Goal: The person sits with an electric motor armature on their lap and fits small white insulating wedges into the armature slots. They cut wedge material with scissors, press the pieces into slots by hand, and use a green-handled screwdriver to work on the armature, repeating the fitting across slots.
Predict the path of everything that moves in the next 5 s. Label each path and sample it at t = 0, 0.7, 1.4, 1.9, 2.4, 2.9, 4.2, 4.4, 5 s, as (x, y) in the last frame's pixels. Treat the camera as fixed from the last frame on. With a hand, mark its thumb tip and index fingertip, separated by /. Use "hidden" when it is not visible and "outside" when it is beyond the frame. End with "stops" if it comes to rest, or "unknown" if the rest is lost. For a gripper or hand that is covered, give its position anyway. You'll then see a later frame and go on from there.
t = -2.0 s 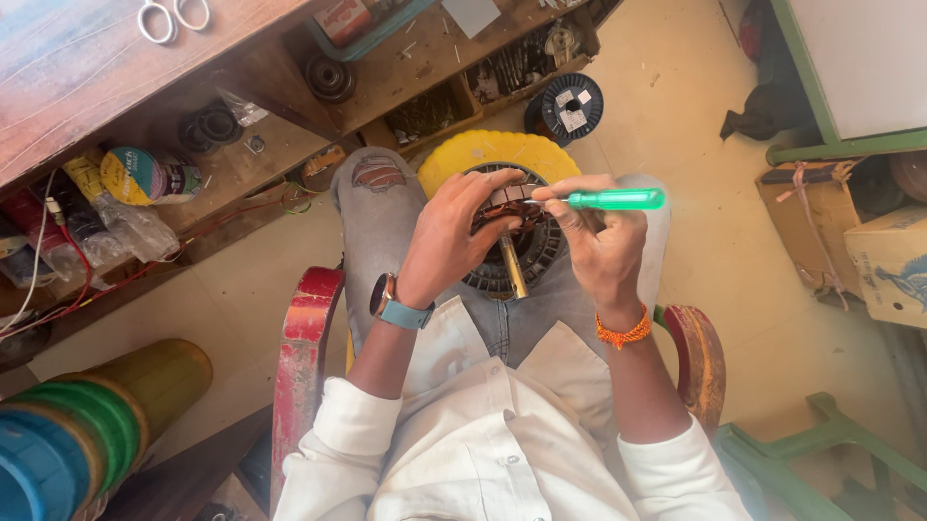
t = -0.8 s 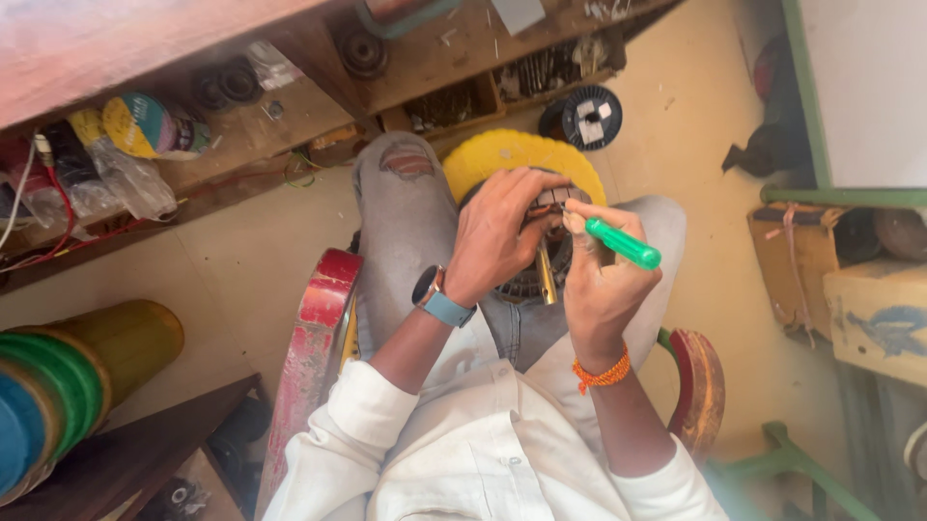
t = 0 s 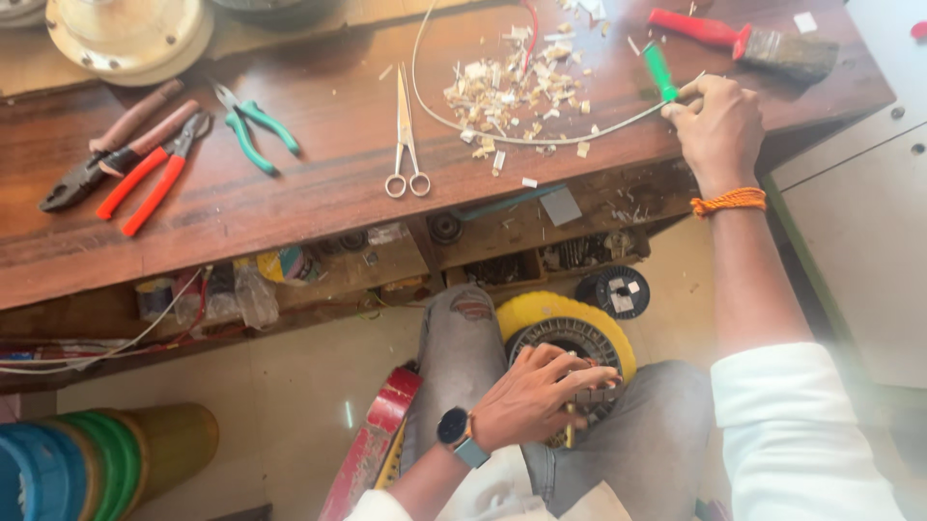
green-handled screwdriver: (660, 75) hidden hidden (645, 89) stops
left hand: (577, 425)/(610, 374) (521, 330)/(540, 334) (513, 314)/(530, 326) (501, 303)/(523, 317) (500, 304)/(520, 318) (500, 301)/(521, 313) (498, 292)/(518, 306) (496, 292)/(516, 305) (498, 290)/(527, 303)
right hand: (661, 103)/(676, 90) (566, 30)/(565, 24) (546, 26)/(539, 25) (539, 70)/(535, 60) (525, 73)/(509, 50) (539, 52)/(554, 43) (563, 22)/(558, 14) (537, 40)/(530, 18) (541, 32)/(551, 23)

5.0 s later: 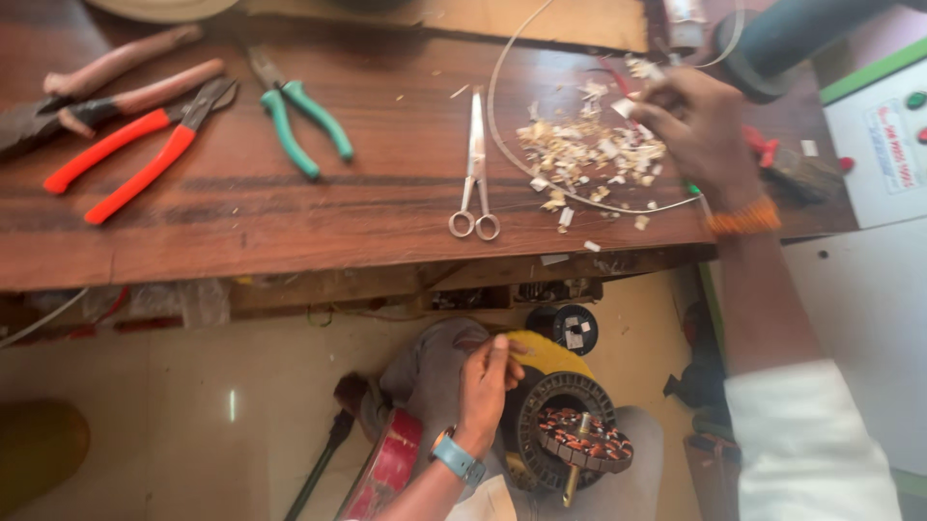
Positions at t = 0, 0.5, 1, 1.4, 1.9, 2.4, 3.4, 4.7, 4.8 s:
steel scissors: (475, 174) (475, 174) (467, 170) (480, 200) (583, 318) (584, 443) (573, 459) (472, 154) (461, 148)
small white insulating piece: (624, 107) (549, 362) (527, 350) (535, 372) (521, 355) (561, 396) (564, 400) (514, 345) (517, 344)
left hand: (503, 334)/(527, 350) (544, 367)/(545, 351) (529, 331)/(530, 314) (551, 339)/(552, 335) (534, 340)/(534, 338) (552, 390)/(557, 382) (557, 395)/(556, 397) (524, 333)/(525, 317) (525, 334)/(523, 315)
right hand: (621, 102)/(632, 96) (557, 368)/(554, 358) (478, 235)/(460, 219) (485, 252)/(501, 188) (581, 392)/(566, 364) outside/(555, 488) outside/(551, 507) (470, 194)/(479, 173) (476, 198)/(456, 170)

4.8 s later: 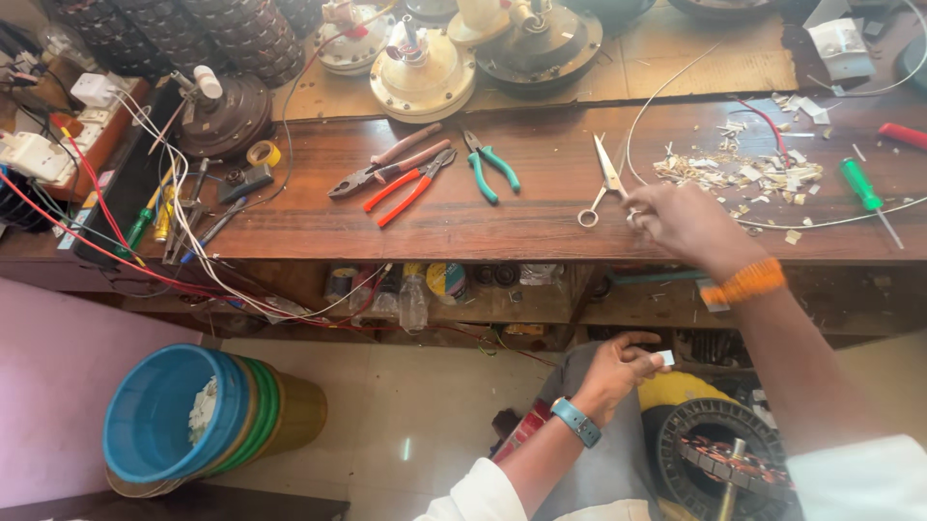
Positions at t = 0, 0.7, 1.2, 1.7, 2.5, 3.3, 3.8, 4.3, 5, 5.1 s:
small white insulating piece: (665, 359) (681, 398) (688, 407) (682, 389) (675, 372) (682, 384) (686, 392) stops
left hand: (673, 348)/(673, 333) (683, 395)/(680, 392) (678, 396)/(680, 398) (674, 383)/(674, 384) (675, 376)/(674, 367) (674, 379)/(673, 377) (679, 386)/(677, 388) (682, 389)/(677, 387) (689, 391)/(683, 382) (695, 405)/(696, 386)
right hand: (616, 211)/(601, 194) (697, 408)/(694, 389) (700, 417)/(708, 407) (694, 396)/(693, 380) (688, 383)/(682, 377) (685, 387)/(693, 377) (691, 400)/(703, 391) (694, 395)/(689, 380) (681, 400)/(688, 387) (687, 398)/(687, 390)

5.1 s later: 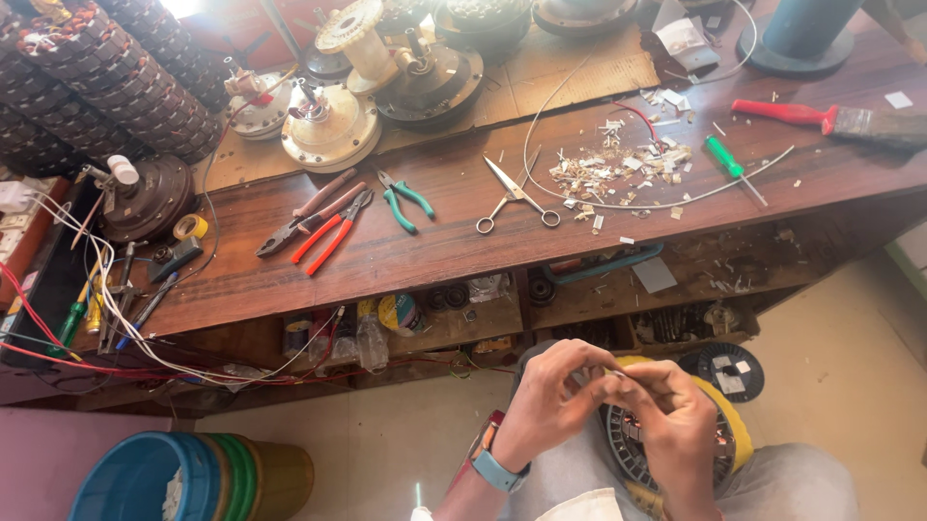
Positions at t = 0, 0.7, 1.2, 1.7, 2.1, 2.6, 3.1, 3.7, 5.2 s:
steel scissors: (517, 194) (517, 194) (517, 194) (517, 194) (519, 188) (551, 226) (555, 284) (577, 418) (588, 435)
small white insulating piece: (613, 373) (629, 520) (681, 507) (538, 356) (539, 349) (528, 338) (534, 347) (548, 363) (556, 377)
left hand: (618, 383)/(616, 365) outside/(636, 493) (681, 515)/(683, 480) (533, 356)/(539, 353) (535, 348)/(540, 341) (518, 339)/(525, 331) (525, 343)/(533, 340) (539, 357)/(547, 361) (548, 370)/(554, 377)
right hand: (622, 379)/(623, 371) (641, 519)/(628, 517) (687, 511)/(699, 513) (575, 259)/(579, 259) (501, 224)/(523, 186) (569, 260)/(576, 224) (577, 325)/(573, 281) (584, 492)/(571, 463) (599, 505)/(586, 492)

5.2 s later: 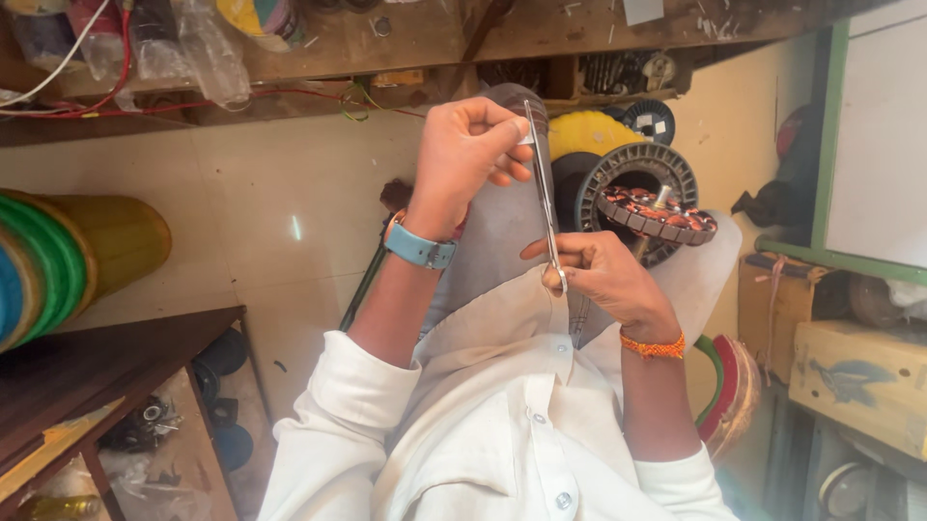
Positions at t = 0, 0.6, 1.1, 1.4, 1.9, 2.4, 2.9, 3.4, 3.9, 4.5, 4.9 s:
steel scissors: (546, 207) (706, 88) (688, 80) (684, 73) (655, 86) (532, 189) (539, 194) (541, 195) (540, 194) (603, 138) outside
small white insulating piece: (526, 135) (529, 117) (574, 168) (574, 163) (543, 154) (527, 135) (528, 140) (528, 143) (526, 143) (504, 109) (540, 125)
left hand: (518, 125)/(520, 134) (517, 114)/(518, 118) (567, 179)/(580, 141) (572, 174)/(585, 146) (538, 144)/(539, 142) (518, 126)/(522, 122) (517, 130)/(523, 128) (519, 134)/(524, 132) (517, 131)/(521, 132) (495, 104)/(511, 92) (522, 122)/(493, 39)
right hand: (548, 279)/(529, 263) (576, 144)/(589, 110) (588, 169)/(599, 151) (584, 157)/(593, 141) (577, 167)/(571, 149) (528, 278)/(503, 238) (538, 276)/(512, 245) (541, 280)/(514, 248) (539, 280)/(515, 249) (570, 230)/(557, 201) outside

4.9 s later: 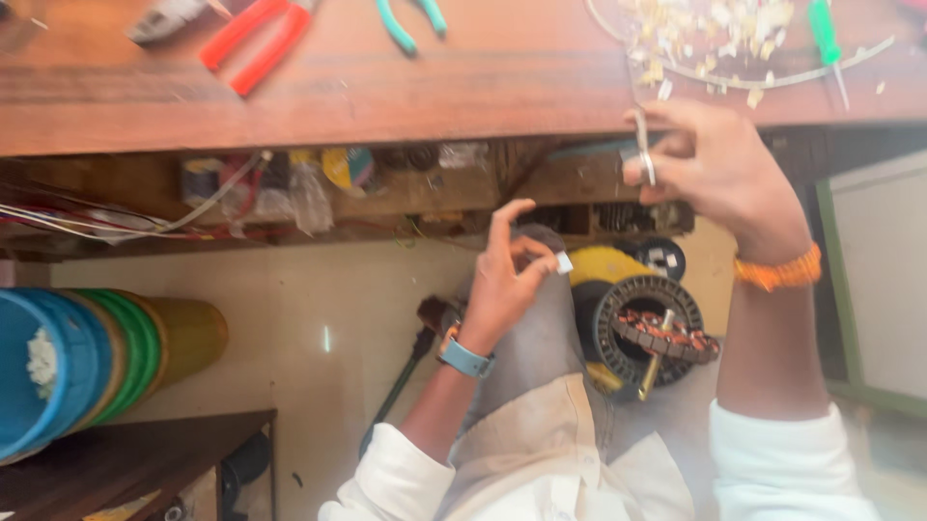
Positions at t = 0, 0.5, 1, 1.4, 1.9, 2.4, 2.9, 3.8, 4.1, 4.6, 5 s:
steel scissors: (640, 127) (583, 56) stops
copper-wound motor armature with shaft: (665, 336) (665, 336) (665, 336) (665, 336) (665, 336) (674, 339) (669, 338) (692, 346) (676, 339) stops
small white insulating piece: (563, 263) (579, 273) (601, 310) (615, 350) (603, 363) (643, 371) (675, 377) (658, 380) (647, 375) (648, 375) (661, 371)
left hand: (549, 260)/(526, 202) (568, 268)/(544, 213) (600, 319)/(607, 299) (631, 368)/(630, 346) (603, 377)/(613, 369) (632, 376)/(685, 334) (631, 356)/(670, 319) (656, 375)/(702, 328) (640, 357)/(687, 314) stops
right hand: (640, 166)/(636, 132) (590, 264)/(580, 247) (604, 313)/(599, 300) (608, 346)/(607, 346) (596, 354)/(596, 352) (662, 361)/(664, 353) (674, 360)/(668, 346) (650, 354)/(645, 350) (646, 358)/(642, 354) (647, 361)/(645, 356) (660, 351)/(659, 344)

